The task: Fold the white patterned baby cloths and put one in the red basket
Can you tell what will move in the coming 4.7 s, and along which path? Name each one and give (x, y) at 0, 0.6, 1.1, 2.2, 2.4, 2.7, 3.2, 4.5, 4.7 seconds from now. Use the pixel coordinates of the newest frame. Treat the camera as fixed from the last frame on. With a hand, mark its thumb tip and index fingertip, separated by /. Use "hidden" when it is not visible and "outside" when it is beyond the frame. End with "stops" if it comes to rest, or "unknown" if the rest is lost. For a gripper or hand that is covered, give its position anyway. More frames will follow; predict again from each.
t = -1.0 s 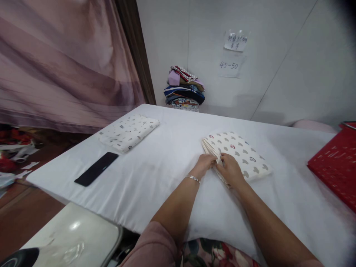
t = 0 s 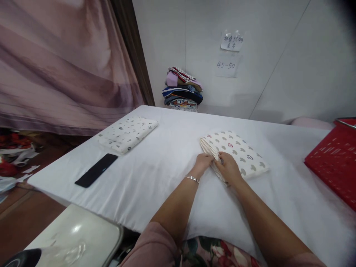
left hand: (213, 159)/(212, 162) (206, 156)/(206, 159) (209, 156)/(209, 160) (209, 157)/(206, 162) (212, 158)/(211, 163) (213, 159)/(212, 162) (215, 157)/(212, 160) (213, 152)/(212, 159) (213, 152)/(212, 159)
right hand: (216, 160)/(217, 160) (218, 161)/(217, 159) (218, 160)/(217, 158) (219, 160)/(218, 157) (219, 160)/(218, 157) (218, 161)/(218, 157) (220, 161)/(217, 154) (215, 167)/(213, 157) (219, 154)/(216, 145)

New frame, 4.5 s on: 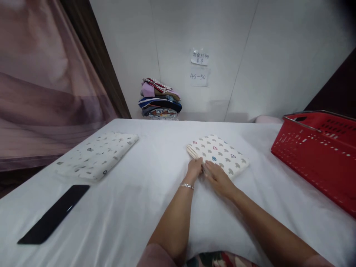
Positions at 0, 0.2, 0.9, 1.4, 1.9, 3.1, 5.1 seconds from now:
white mushroom-print baby cloth: (218, 156) (217, 157) (216, 158) (215, 159) (219, 174) stops
left hand: (201, 158)/(202, 165) (201, 158)/(202, 164) (200, 160)/(202, 166) (199, 161)/(200, 166) (195, 166)/(195, 171) (196, 166)/(194, 168) (195, 150)/(197, 152)
right hand: (206, 173)/(202, 162) (207, 159)/(203, 150) (211, 154)/(209, 148) (224, 152)/(230, 149) (234, 175)/(236, 167) (199, 154)/(196, 150) (202, 154)/(197, 149)

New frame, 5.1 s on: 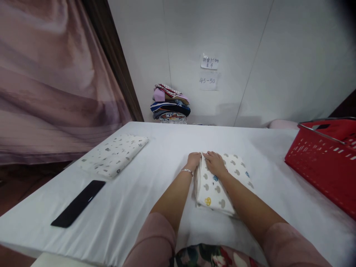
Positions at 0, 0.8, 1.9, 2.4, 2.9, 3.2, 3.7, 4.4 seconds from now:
right hand: (207, 159)/(203, 154) (208, 159)/(204, 153) (229, 155)/(231, 154) (229, 155)/(229, 155) (226, 157)/(226, 153) (206, 176)/(203, 168) (203, 204)/(197, 189) (250, 192)/(255, 181)

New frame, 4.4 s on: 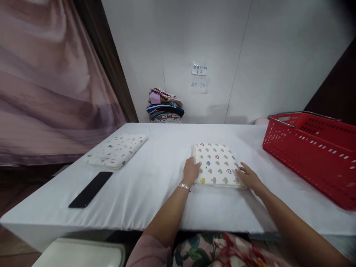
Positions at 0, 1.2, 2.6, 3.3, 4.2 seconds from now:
white mushroom-print baby cloth: (217, 164) (225, 168) hidden (199, 169) (196, 175)
left hand: (199, 163)/(195, 158) (210, 162)/(204, 155) (209, 160)/(203, 153) (177, 158)/(187, 162) (178, 174)/(177, 168)
right hand: (235, 169)/(239, 163) (225, 178)/(221, 170) unknown

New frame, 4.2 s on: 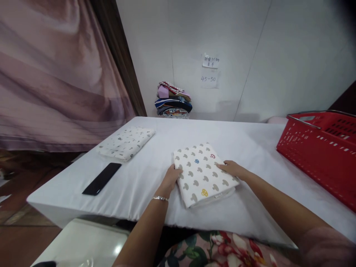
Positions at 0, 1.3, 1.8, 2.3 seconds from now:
white mushroom-print baby cloth: (202, 173) (203, 175) (199, 164) (198, 166)
left hand: (184, 171)/(183, 165) (186, 170)/(180, 163) (181, 157)/(177, 151) (179, 158)/(175, 153)
right hand: (217, 165)/(221, 166) (219, 161)/(210, 170) (213, 162)/(209, 162) (215, 161)/(210, 169)

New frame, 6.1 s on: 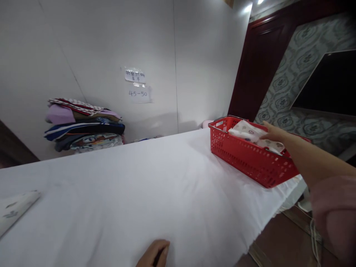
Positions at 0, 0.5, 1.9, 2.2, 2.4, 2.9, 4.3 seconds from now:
white baby cloth with small motifs: (13, 211) (13, 211) outside (76, 217) (127, 212) (133, 208) (156, 212)

